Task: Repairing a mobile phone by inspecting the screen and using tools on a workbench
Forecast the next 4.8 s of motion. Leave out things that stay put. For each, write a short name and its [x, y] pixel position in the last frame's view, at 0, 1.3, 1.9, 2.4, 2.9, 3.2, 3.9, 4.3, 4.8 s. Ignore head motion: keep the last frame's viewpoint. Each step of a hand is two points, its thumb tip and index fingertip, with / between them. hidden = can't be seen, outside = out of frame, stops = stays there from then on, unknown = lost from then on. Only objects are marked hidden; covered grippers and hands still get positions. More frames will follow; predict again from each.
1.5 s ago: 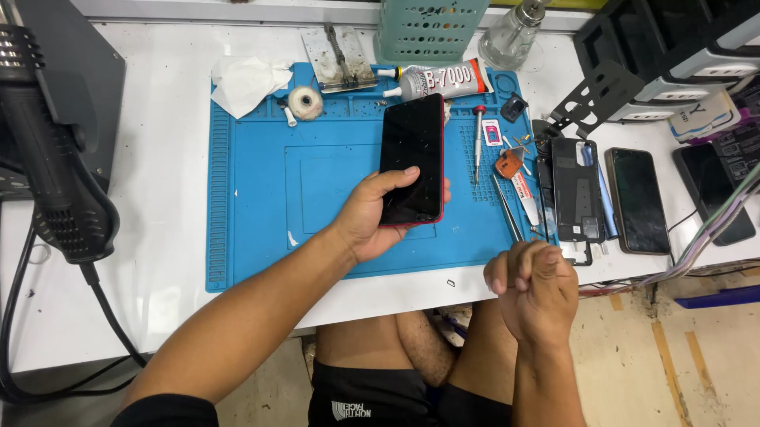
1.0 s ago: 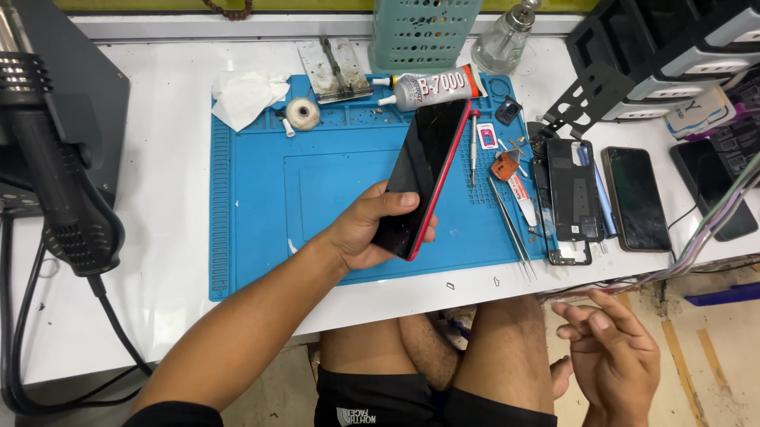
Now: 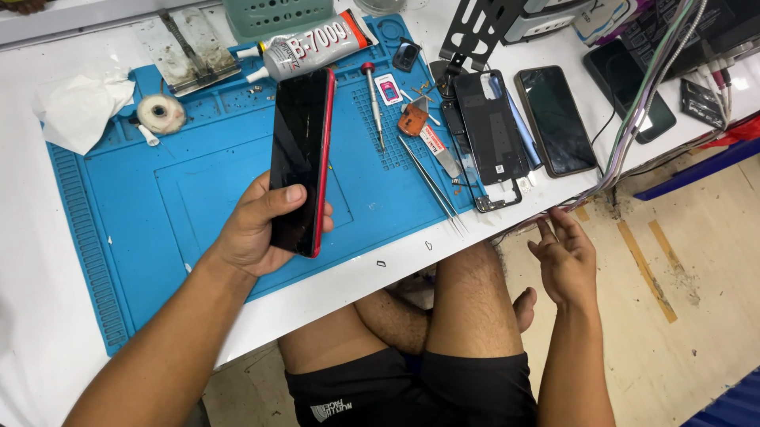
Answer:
left hand: [304, 195]/[317, 187] [334, 203]/[337, 185] [331, 198]/[337, 182] [319, 187]/[327, 170] [327, 186]/[321, 159] [320, 183]/[313, 158] [325, 193]/[311, 184] [323, 192]/[308, 188] [322, 194]/[308, 190]
right hand: [544, 248]/[556, 212] outside [684, 0]/outside unknown

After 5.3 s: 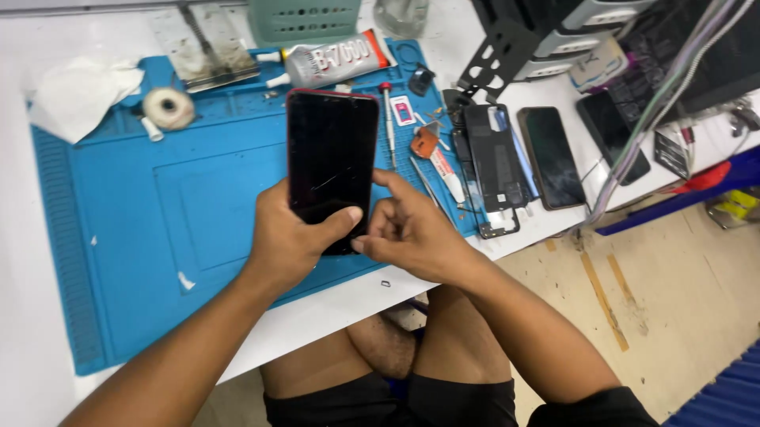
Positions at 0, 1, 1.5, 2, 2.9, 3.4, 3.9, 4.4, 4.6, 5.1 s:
red-framed smartphone: [331, 170] [322, 166] [331, 168] [337, 169] [346, 182] [366, 208] [303, 151] [309, 163] [307, 172] [307, 180]
left hand: [353, 209]/[329, 203] [353, 202]/[333, 198] [354, 201]/[337, 180] [354, 195]/[345, 179] [359, 207]/[358, 197] [367, 232]/[374, 238] [322, 167]/[317, 166] [326, 173]/[320, 162] [329, 173]/[319, 157] [336, 194]/[321, 161]
right hand: [359, 251]/[362, 174] [359, 246]/[362, 179] [381, 241]/[363, 184] [380, 244]/[363, 195] [368, 265]/[361, 225] [347, 281]/[356, 247] [366, 224]/[349, 208] [372, 231]/[358, 216] [370, 235]/[356, 219] [439, 233]/[424, 214]

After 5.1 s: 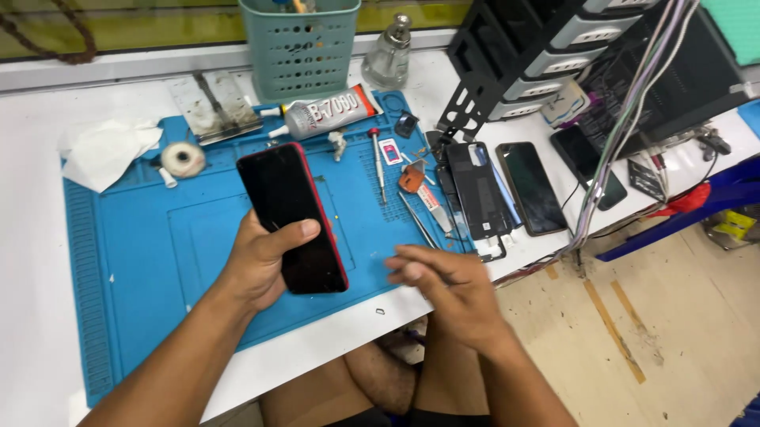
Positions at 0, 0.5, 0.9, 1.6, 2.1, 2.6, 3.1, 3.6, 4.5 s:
red-framed smartphone: [293, 218] [304, 225] [305, 232] [305, 234] [305, 233] [308, 236] [310, 237] [311, 230] [326, 245]
left hand: [320, 229]/[306, 201] [326, 234]/[319, 217] [328, 243]/[323, 228] [329, 246]/[325, 229] [329, 245]/[329, 231] [331, 248]/[331, 232] [334, 250]/[332, 234] [336, 239]/[326, 220] [349, 259]/[340, 235]
right hand: [414, 261]/[400, 245] [641, 94]/[642, 82] [594, 84]/[593, 89] [607, 94]/[600, 91] [608, 98]/[602, 95] [612, 106]/[602, 102] [600, 104]/[595, 105] [637, 133]/[635, 130] [375, 259]/[362, 207]

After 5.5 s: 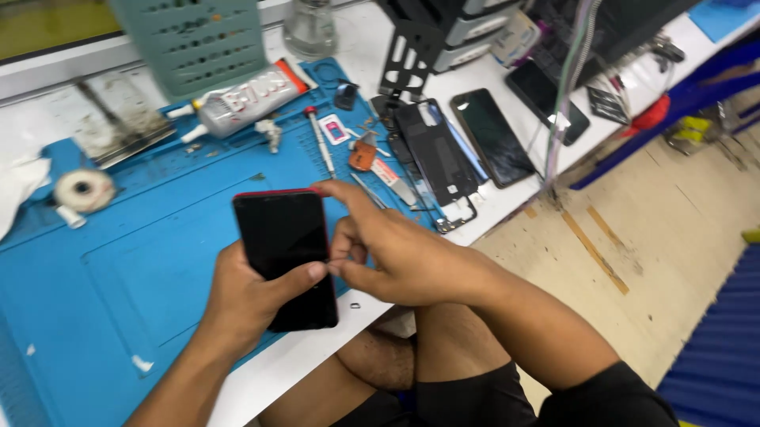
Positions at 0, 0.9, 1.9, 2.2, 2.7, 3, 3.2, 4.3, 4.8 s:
red-framed smartphone: [287, 260] [284, 258] [286, 264] [286, 271] [282, 275] [277, 281] [274, 282] [271, 274] [253, 236]
left hand: [320, 266]/[305, 246] [306, 265]/[293, 238] [312, 264]/[301, 245] [306, 267]/[301, 251] [301, 275]/[300, 256] [292, 285]/[294, 263] [287, 286]/[295, 263] [269, 267]/[279, 273] [242, 226]/[251, 210]
right hand: [338, 268]/[312, 189] [339, 271]/[310, 200] [328, 266]/[301, 200] [322, 270]/[298, 201] [315, 276]/[289, 210] [307, 289]/[290, 216] [300, 289]/[287, 214] [273, 262]/[278, 212] [301, 271]/[289, 226]

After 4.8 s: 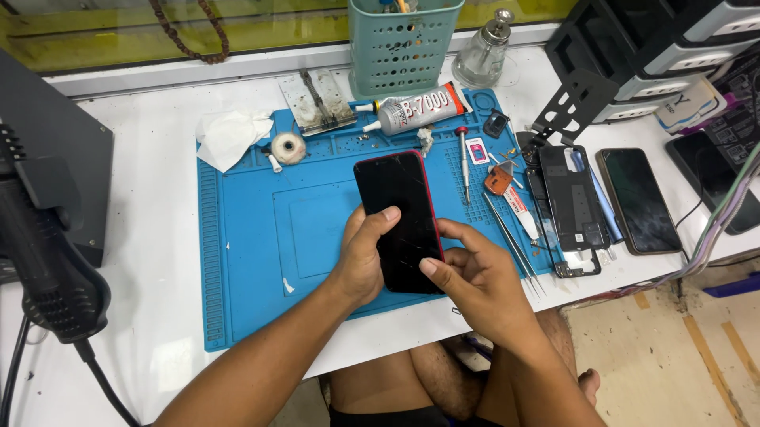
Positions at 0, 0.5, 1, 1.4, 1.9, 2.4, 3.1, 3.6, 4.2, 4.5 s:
red-framed smartphone: [400, 222] [396, 252] [387, 258] [391, 262] [376, 263] [376, 266] [368, 254] [368, 253] [370, 259] [375, 261]
left hand: [398, 211]/[406, 200] [393, 192]/[393, 194] [389, 202]/[380, 204] [396, 210]/[379, 211] [380, 211]/[372, 202] [378, 216]/[372, 207] [371, 220]/[369, 211] [372, 221]/[370, 214] [374, 224]/[372, 218] [379, 225]/[372, 219]
right hand: [429, 264]/[428, 224] [413, 293]/[411, 248] [469, 322]/[471, 269] [648, 319]/[652, 306] [572, 337]/[565, 323] [572, 332]/[565, 317] [570, 330]/[564, 315] [572, 324]/[559, 312] outside [758, 106]/[753, 98]

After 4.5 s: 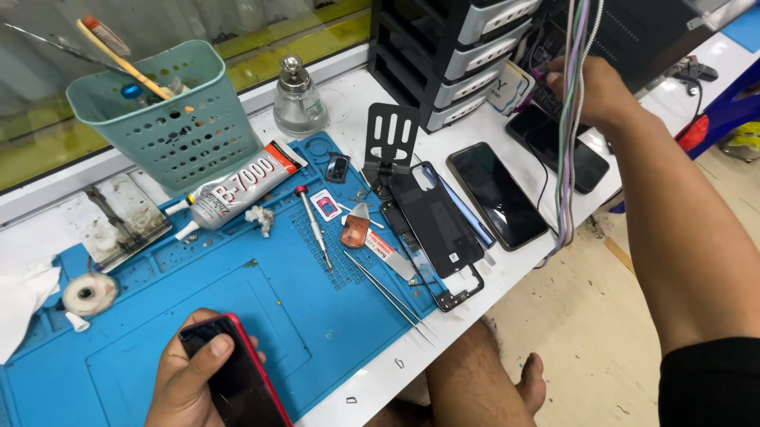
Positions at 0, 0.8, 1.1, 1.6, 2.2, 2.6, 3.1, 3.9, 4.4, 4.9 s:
red-framed smartphone: [237, 380] [236, 379] [241, 381] [243, 390] [241, 405] [238, 412] [238, 424] outside outside outside
left hand: [227, 338]/[224, 327] [230, 344]/[228, 339] [234, 340]/[228, 336] [238, 337]/[231, 334] [234, 345]/[227, 333] [226, 354]/[233, 335] [226, 371]/[242, 341] [244, 361]/[238, 356] [251, 368]/[248, 350] [243, 371]/[245, 351]
right hand: [555, 77]/[551, 69] [553, 65]/[540, 63] [555, 77]/[551, 72] [550, 77]/[558, 88] [441, 187]/[434, 183] [262, 359]/[249, 348] [265, 363]/[243, 325] [267, 366]/[249, 333] [264, 377]/[244, 346] [261, 380]/[238, 347]

